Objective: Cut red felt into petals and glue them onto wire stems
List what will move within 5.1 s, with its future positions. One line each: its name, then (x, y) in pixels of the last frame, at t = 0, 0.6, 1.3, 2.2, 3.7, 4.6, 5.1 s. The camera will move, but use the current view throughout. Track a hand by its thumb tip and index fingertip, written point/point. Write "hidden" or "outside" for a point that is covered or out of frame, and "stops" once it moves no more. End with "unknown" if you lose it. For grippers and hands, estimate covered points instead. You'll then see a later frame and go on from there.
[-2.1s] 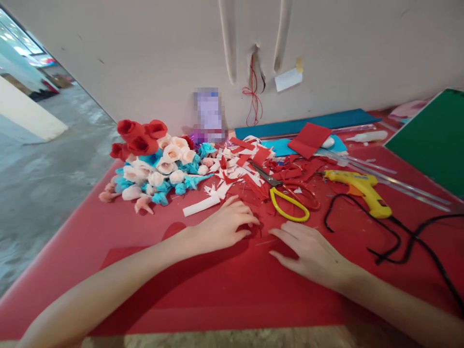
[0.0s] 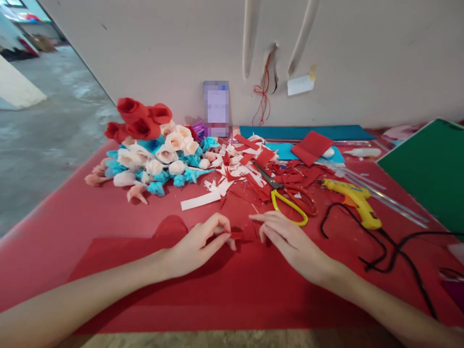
thin wire stem: (265, 223) (261, 221) hidden (244, 280) (274, 215) (278, 219) (275, 222)
red felt petal: (241, 233) (231, 228) (214, 229) (216, 230) (261, 221) (265, 224) (263, 229)
left hand: (229, 232)/(228, 235) (220, 223)/(218, 225) (179, 206)/(185, 211) (199, 229)/(223, 224) (251, 205)/(274, 204) (254, 213)/(276, 217) (261, 220)/(272, 221)
right hand: (267, 226)/(268, 245) (266, 227)/(265, 245) (256, 265)/(264, 274) (260, 286)/(267, 294) (281, 227)/(266, 222) (290, 233)/(272, 226) (285, 235)/(266, 228)

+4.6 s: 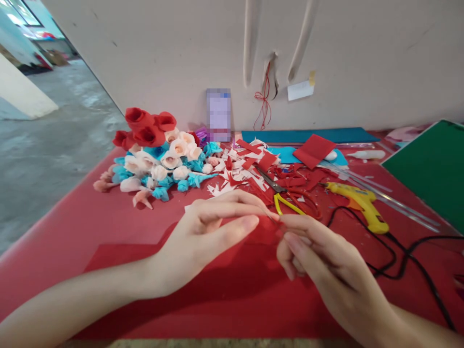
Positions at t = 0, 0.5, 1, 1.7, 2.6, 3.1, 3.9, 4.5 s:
thin wire stem: (280, 223) (278, 226) (274, 229) (273, 231) (273, 232) (273, 232) (273, 233) (272, 236)
left hand: (256, 218)/(278, 222) (263, 225)/(274, 225) (263, 223)/(268, 232) (260, 222)/(268, 232) (258, 218)/(265, 223) (256, 217)/(261, 217) (258, 218)/(263, 216) (256, 219)/(256, 217)
right hand: (292, 238)/(274, 230) (287, 240)/(269, 233) (278, 244)/(266, 231) (285, 245)/(272, 230) stops

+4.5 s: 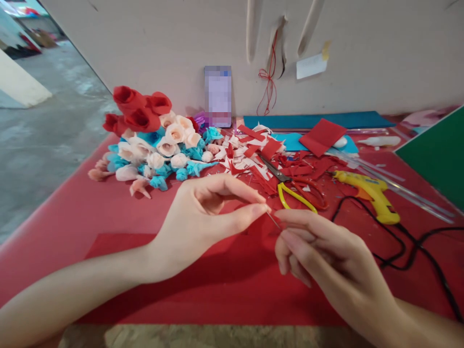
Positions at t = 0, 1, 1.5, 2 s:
thin wire stem: (280, 228) (273, 207) stops
red felt petal: (265, 222) (246, 195) stops
yellow hot glue gun: (370, 189) (369, 187) (382, 174) (385, 192)
left hand: (262, 209)/(262, 207) (248, 182)/(245, 177) stops
right hand: (294, 235)/(275, 225) (369, 197)/(371, 193) (378, 199)/(389, 198) (395, 206)/(392, 203)

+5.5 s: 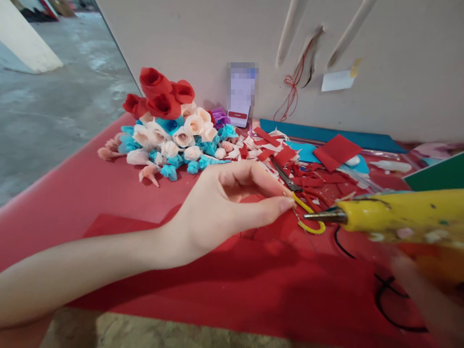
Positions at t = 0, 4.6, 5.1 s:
thin wire stem: (301, 220) (303, 226) (287, 189)
red felt petal: (284, 223) (287, 227) (272, 185)
left hand: (291, 201)/(281, 201) (293, 207)/(285, 204) (267, 177)/(274, 178)

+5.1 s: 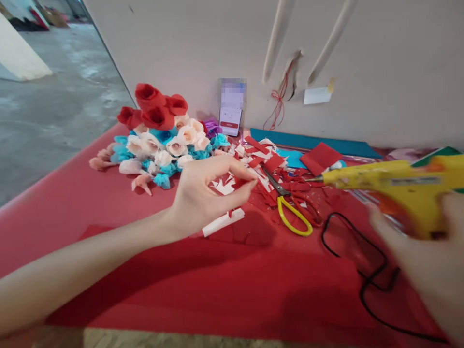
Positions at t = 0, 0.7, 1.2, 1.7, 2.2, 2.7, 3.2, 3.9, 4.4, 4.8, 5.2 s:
thin wire stem: (268, 195) (290, 242) (292, 260) (287, 262) (282, 253) (281, 246) (279, 240) (259, 252) (262, 251) (265, 251) hidden
red felt petal: (255, 192) (267, 228) (276, 250) (276, 253) (273, 248) (287, 205) (292, 199) (295, 214) (281, 219) (276, 222) (280, 222)
yellow hot glue gun: (406, 188) (344, 206) stops
left hand: (251, 185)/(257, 185) (272, 208)/(266, 207) (282, 237)/(277, 235) (280, 238)/(276, 237) (276, 229)/(274, 228) (291, 231)/(292, 206) (287, 236)/(286, 241) (294, 260)/(301, 236) (284, 238)/(286, 233) (276, 239)/(270, 243) (276, 230)/(273, 243)
right hand: (366, 205)/(391, 205) (328, 212)/(323, 213) (287, 242)/(290, 253) (283, 248)/(288, 257) (281, 241)/(281, 247) (299, 219)/(301, 224) (305, 215)/(302, 216) (311, 221)/(315, 230) (297, 227)/(306, 236) (290, 227)/(298, 236) (296, 226)/(311, 240)

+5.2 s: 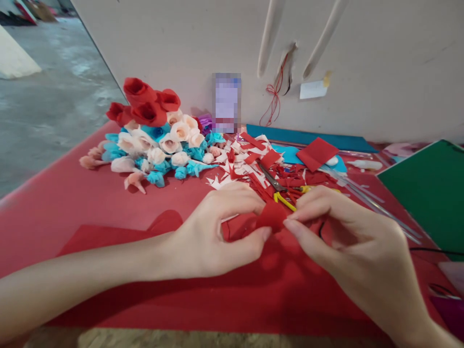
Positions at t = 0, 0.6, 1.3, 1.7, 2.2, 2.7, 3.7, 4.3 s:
red felt petal: (273, 217) (270, 217) (261, 195) (263, 198) (262, 203) (262, 199) stops
left hand: (269, 225)/(265, 239) (274, 228)/(263, 234) (272, 213)/(276, 219) (270, 214)/(278, 220) (277, 218)/(276, 224) (272, 215)/(272, 228) (276, 217)/(281, 220) (276, 214)/(265, 222)
right hand: (289, 220)/(303, 235) (289, 221)/(302, 235) (292, 210)/(289, 223) (267, 229)/(267, 241) (272, 234)/(282, 254) (269, 228)/(266, 233) (273, 224)/(271, 239) (303, 197)/(295, 212)

